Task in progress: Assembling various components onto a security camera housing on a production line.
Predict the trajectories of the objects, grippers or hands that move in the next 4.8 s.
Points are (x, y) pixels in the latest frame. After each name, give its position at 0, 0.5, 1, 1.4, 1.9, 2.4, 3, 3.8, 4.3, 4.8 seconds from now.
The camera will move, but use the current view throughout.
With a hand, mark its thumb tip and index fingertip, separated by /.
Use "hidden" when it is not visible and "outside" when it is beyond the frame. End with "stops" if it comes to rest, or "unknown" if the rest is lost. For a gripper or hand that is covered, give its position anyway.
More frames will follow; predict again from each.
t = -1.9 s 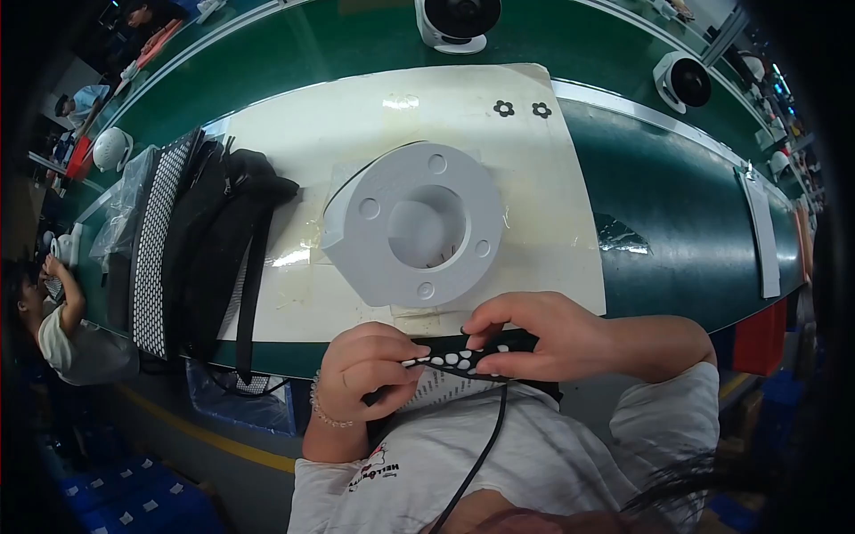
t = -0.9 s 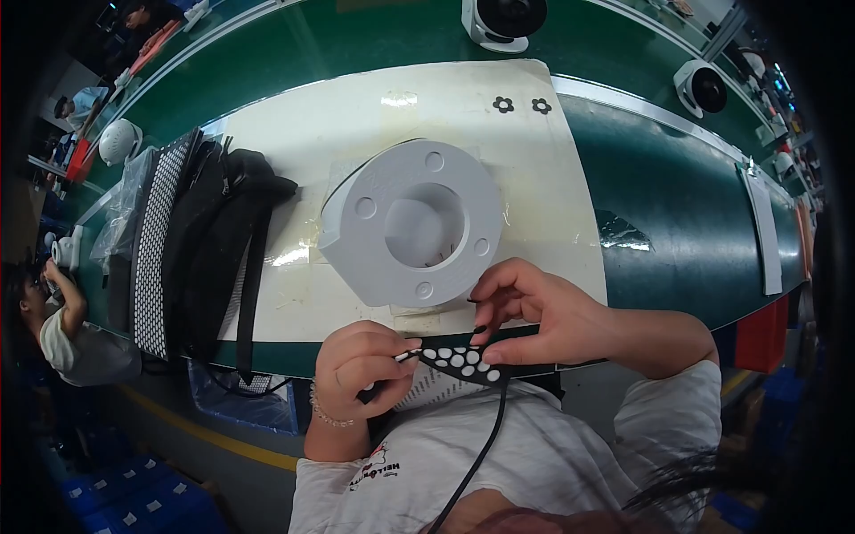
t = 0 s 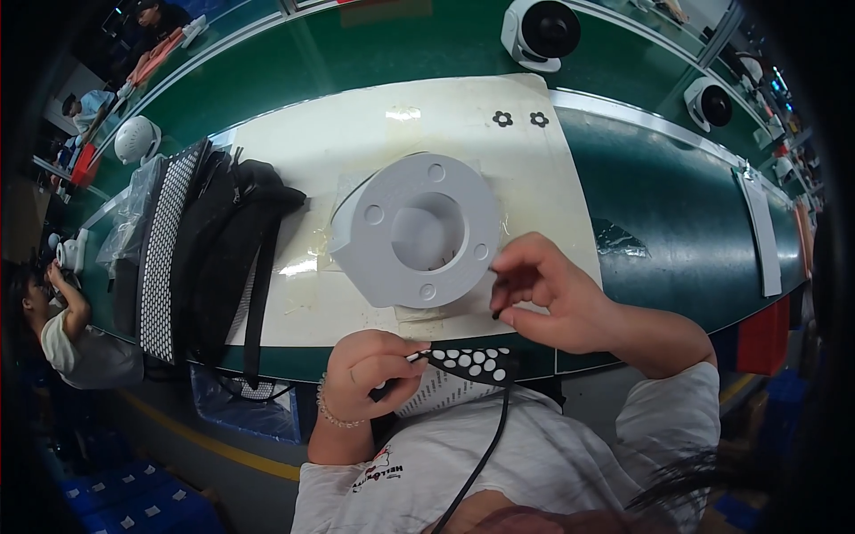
black sheet of adhesive pads: (464, 364) (463, 366) (462, 367) (458, 365) (458, 367) (462, 366) (453, 361) (447, 359) (444, 358) (442, 348)
round black rubber pad: hidden (453, 72) (436, 125) (428, 173) stops
round black rubber pad: hidden (453, 129) (429, 155) (398, 197) (356, 184) (360, 227) (371, 217) stops
round black rubber pad: (497, 315) (431, 175) (430, 176) (405, 197) (377, 221) (403, 254) (428, 288) stops
left hand: (419, 366)/(412, 366) (424, 367)/(419, 364) (421, 366)/(418, 369) (424, 366)/(420, 361) (425, 363)/(419, 366) (429, 366)/(424, 363) (425, 353)/(427, 328) (417, 349)/(407, 311) (400, 347)/(389, 337) (395, 351)/(392, 348)
right hand: (511, 314)/(490, 260) (465, 171)/(446, 73) (466, 190)/(433, 116) (455, 258)/(396, 214) (417, 226)/(367, 188) (453, 255)/(372, 227) (442, 296)/(442, 278) (489, 310)/(480, 286) (494, 376)/(484, 327) (488, 349)/(487, 323)

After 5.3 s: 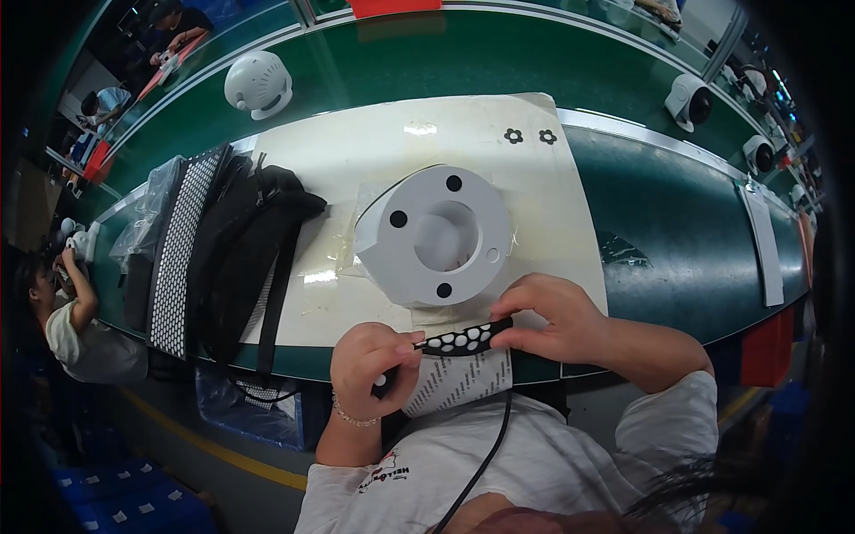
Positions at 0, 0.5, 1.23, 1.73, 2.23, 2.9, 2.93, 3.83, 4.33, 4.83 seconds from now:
white camera housing: (434, 236) (434, 236) (434, 236) (519, 73) (720, 130) stops
white camera housing: (258, 84) (258, 84) (258, 84) (258, 84) (258, 84) (353, 45) (351, 45) (407, 242) (418, 241) (418, 241)
black sheet of adhesive pads: (457, 346) (454, 347) (457, 336) (456, 341) (457, 340) (456, 345) (454, 346) (454, 357) (442, 355) (427, 400)
round black rubber pad: (453, 183) (453, 183) (453, 183) (505, 47) hidden hidden hidden hidden hidden hidden
round black rubber pad: (398, 219) (398, 219) (398, 219) (488, 78) hidden hidden hidden hidden hidden hidden
round black rubber pad: (445, 290) (445, 290) (445, 290) (532, 105) hidden hidden hidden hidden hidden hidden
round black rubber pad: hidden (513, 295) (494, 254) hidden hidden hidden hidden hidden hidden hidden
left hand: (411, 350)/(410, 345) (413, 342)/(408, 327) (423, 331)/(394, 275) (428, 341)/(412, 288) (426, 340)/(417, 297) (427, 345)/(420, 315) (426, 344)/(418, 314) (412, 346)/(412, 335) (394, 360)/(384, 353) (359, 490)/(319, 358)
right hand: (499, 344)/(500, 320) (512, 306)/(525, 292) (509, 261)/(506, 215) (553, 78)/(550, 78) (566, 107)/(563, 96) (346, 109)/(364, 79) (346, 109)/(363, 78) (436, 183)/(445, 175) (492, 371)/(462, 335) (477, 360)/(448, 361)

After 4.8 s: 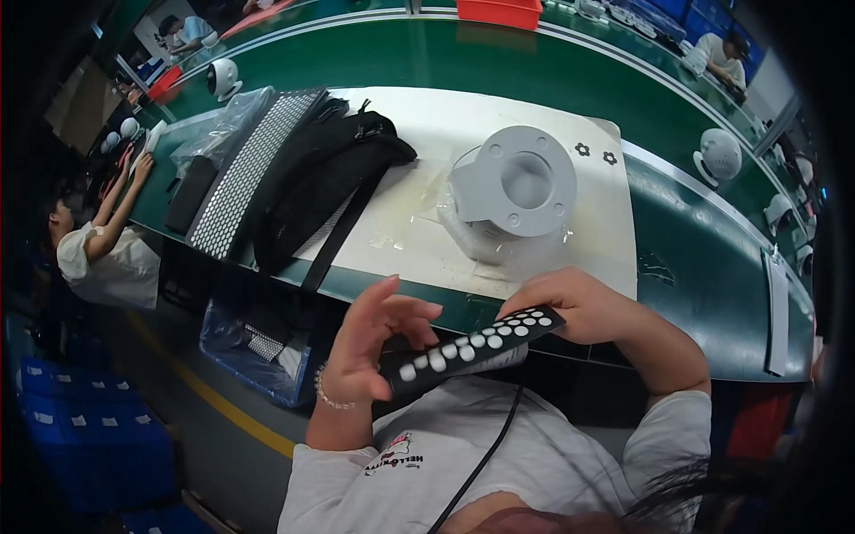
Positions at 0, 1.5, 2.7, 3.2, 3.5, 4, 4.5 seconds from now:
black sheet of adhesive pads: (470, 347) (451, 269) (482, 298) (480, 303) (494, 290) (531, 292) (534, 295)
round black rubber pad: hidden hidden hidden hidden hidden (566, 113) (547, 159)
round black rubber pad: hidden hidden hidden hidden hidden (561, 131) (552, 174)
left hand: (393, 409)/(392, 270) (410, 344)/(408, 320) (481, 311)/(482, 295) (482, 319)/(472, 308) (476, 304)/(463, 292) (500, 307)/(490, 288) (496, 314)/(496, 296)
right hand: (525, 318)/(500, 313) (478, 352)/(462, 275) (517, 308)/(520, 293) (520, 325)/(511, 306) (550, 270)/(554, 249) (566, 149)/(571, 104) (560, 186)/(553, 145)

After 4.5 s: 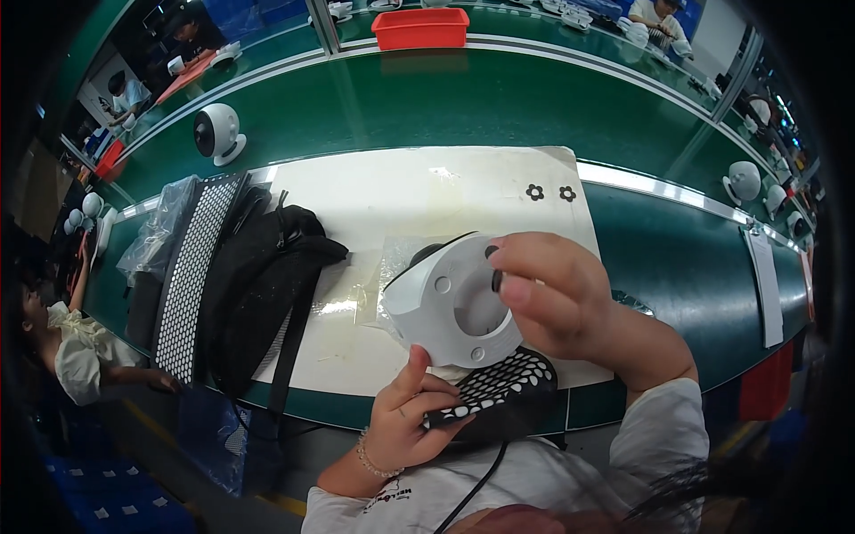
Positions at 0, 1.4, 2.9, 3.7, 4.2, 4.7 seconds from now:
white camera housing: (454, 300) (437, 309) (462, 311) (466, 312) (533, 173) (654, 134)
black sheet of adhesive pads: (497, 390) (483, 393) (496, 384) (495, 380) (475, 396) (477, 398)
round black rubber pad: (492, 251) (498, 248) (498, 248) (498, 248) (548, 135) hidden
round black rubber pad: (497, 280) (448, 277) (448, 277) (448, 277) (511, 163) hidden
round black rubber pad: hidden (481, 346) (477, 347) (477, 347) (548, 214) hidden
left hand: (461, 413)/(455, 403) (468, 410)/(454, 398) (462, 402)/(450, 393) (460, 399)/(448, 391) (443, 410)/(424, 402) (440, 408)/(429, 399)
right hand: (509, 290)/(490, 279) (489, 358)/(494, 348) (528, 330)/(528, 317) (534, 337)/(530, 293) (576, 189)/(565, 170) (591, 165)/(585, 155)

